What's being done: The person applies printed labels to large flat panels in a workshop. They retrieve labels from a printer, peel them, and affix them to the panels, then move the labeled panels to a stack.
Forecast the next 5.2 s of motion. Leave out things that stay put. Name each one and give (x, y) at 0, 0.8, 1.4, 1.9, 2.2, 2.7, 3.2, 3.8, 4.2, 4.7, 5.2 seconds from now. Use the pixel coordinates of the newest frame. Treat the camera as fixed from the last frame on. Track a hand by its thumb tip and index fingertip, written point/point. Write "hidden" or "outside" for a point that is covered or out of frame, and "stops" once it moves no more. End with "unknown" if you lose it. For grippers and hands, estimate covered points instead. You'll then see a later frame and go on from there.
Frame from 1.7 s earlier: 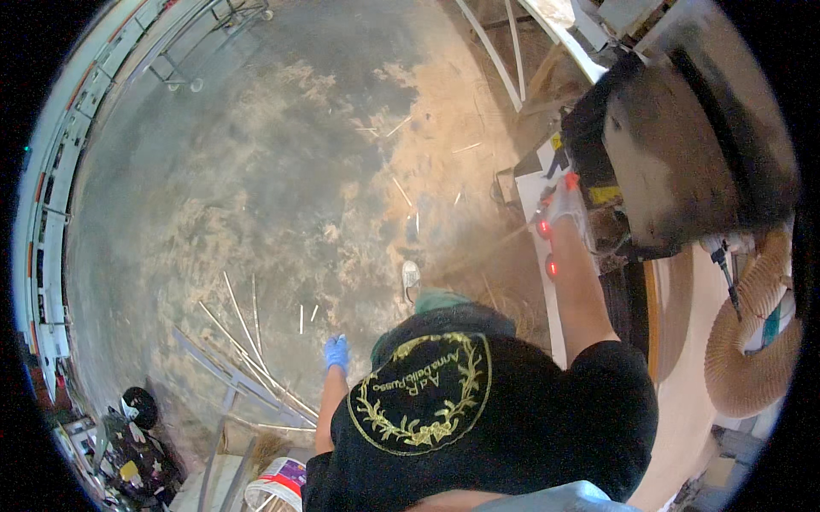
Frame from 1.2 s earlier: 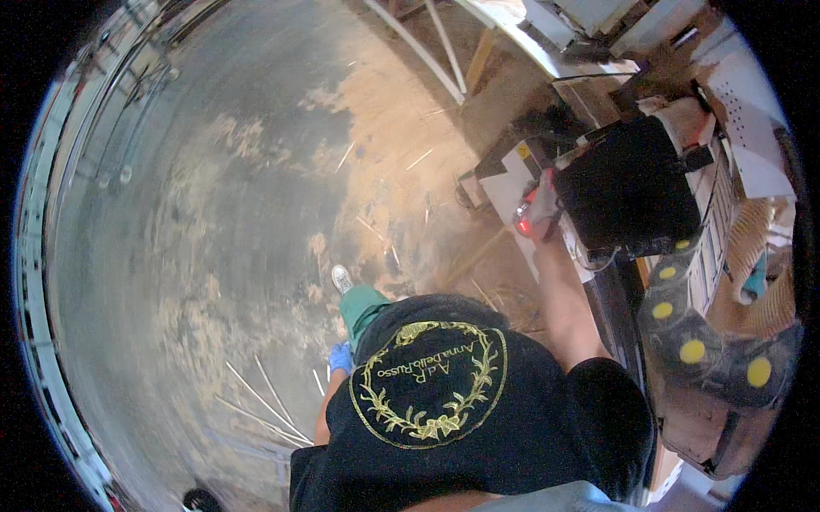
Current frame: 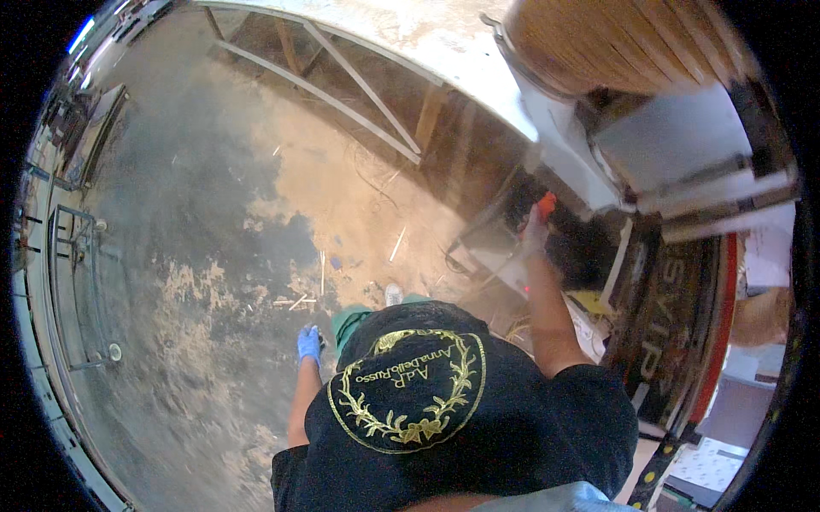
orange air blow gun with hose: (547, 205) (557, 129) (587, 74) (561, 47) (521, 95) (415, 238) (470, 367) (594, 383) (630, 336) (653, 307) (684, 280)
left hand: (315, 327)/(314, 325) (235, 208)/(235, 208) (279, 192)/(277, 193) (283, 163)/(281, 166) (286, 130)/(290, 129) (380, 225)/(422, 206) (447, 378)/(477, 372) (587, 397)/(597, 382) (625, 366)/(624, 355) (658, 341)/(651, 338) (688, 309)/(676, 308)
right hand: (538, 203)/(529, 215) (548, 124)/(538, 136) (577, 76)/(572, 92) (554, 46)/(550, 60) (505, 85)/(498, 96) (407, 212)/(407, 217) (390, 413)/(395, 408) (411, 476)/(409, 473) (416, 497)/(413, 494) (523, 507)/(520, 504) (544, 476)/(541, 476)

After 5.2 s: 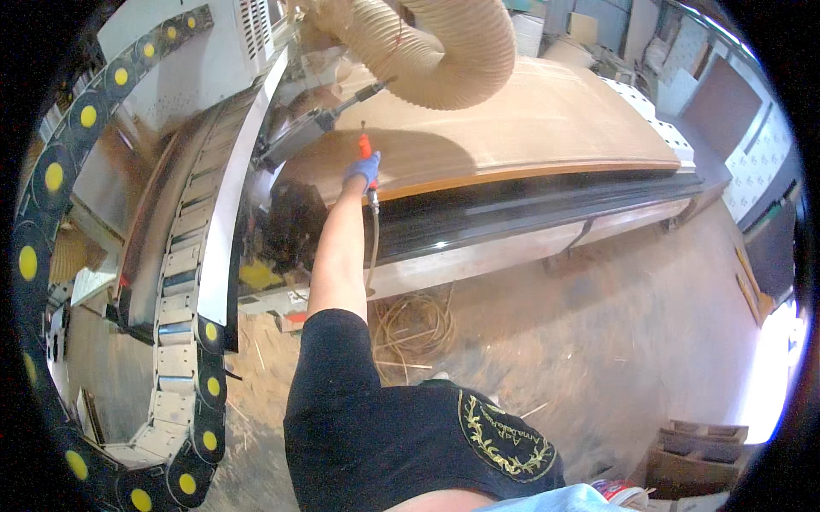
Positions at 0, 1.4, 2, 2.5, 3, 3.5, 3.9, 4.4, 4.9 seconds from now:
orange air blow gun with hose: (365, 147) (251, 266) hidden hidden hidden hidden hidden hidden hidden
large grey flat panel: hidden hidden hidden (690, 98) (690, 98) (690, 98) (690, 98) (690, 98) (615, 95)
left hand: (383, 155)/(379, 173) (407, 362)/(397, 359) (431, 351)/(426, 350) (437, 304)/(436, 302) (448, 333)/(442, 335) (491, 293)/(482, 293) (602, 224)/(597, 225) (624, 217)/(619, 219) (617, 191)/(606, 196)
right hand: (534, 431)/(535, 432) (536, 446)/(531, 450) (548, 420)/(548, 422) (513, 453)/(511, 456) (551, 451)/(544, 456) (621, 324)/(614, 329) (660, 354)/(650, 362) (655, 212)/(650, 222) (618, 216)/(615, 221)

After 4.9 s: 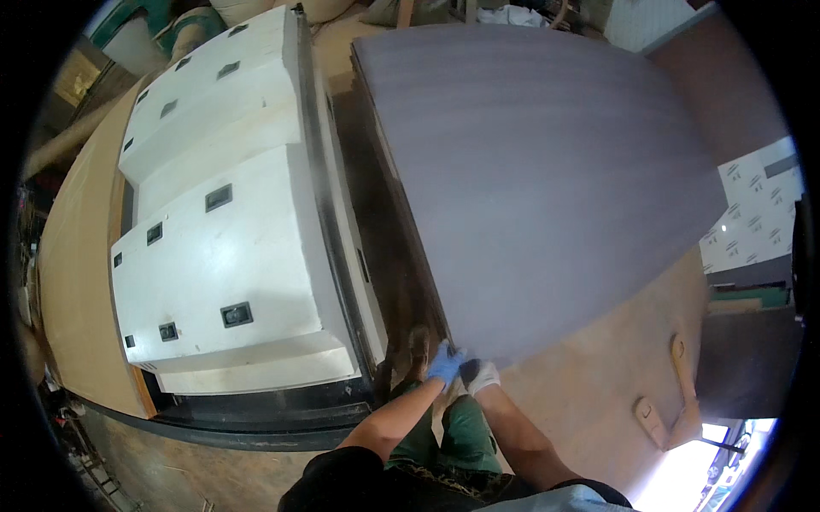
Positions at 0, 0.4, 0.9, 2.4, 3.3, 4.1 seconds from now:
large grey flat panel: (538, 177) (583, 195) (684, 303) (702, 334) (736, 214) (723, 173)
left hand: (460, 349)/(443, 340) (449, 324)/(439, 327) (484, 360)/(479, 364) (554, 428)/(560, 397) (669, 304)/(661, 283) (670, 287)/(657, 297)
right hand: (469, 359)/(465, 357) (476, 355)/(469, 356) (567, 356)/(540, 347) (596, 456)/(588, 452) (707, 321)/(700, 322) (704, 231)/(701, 234)

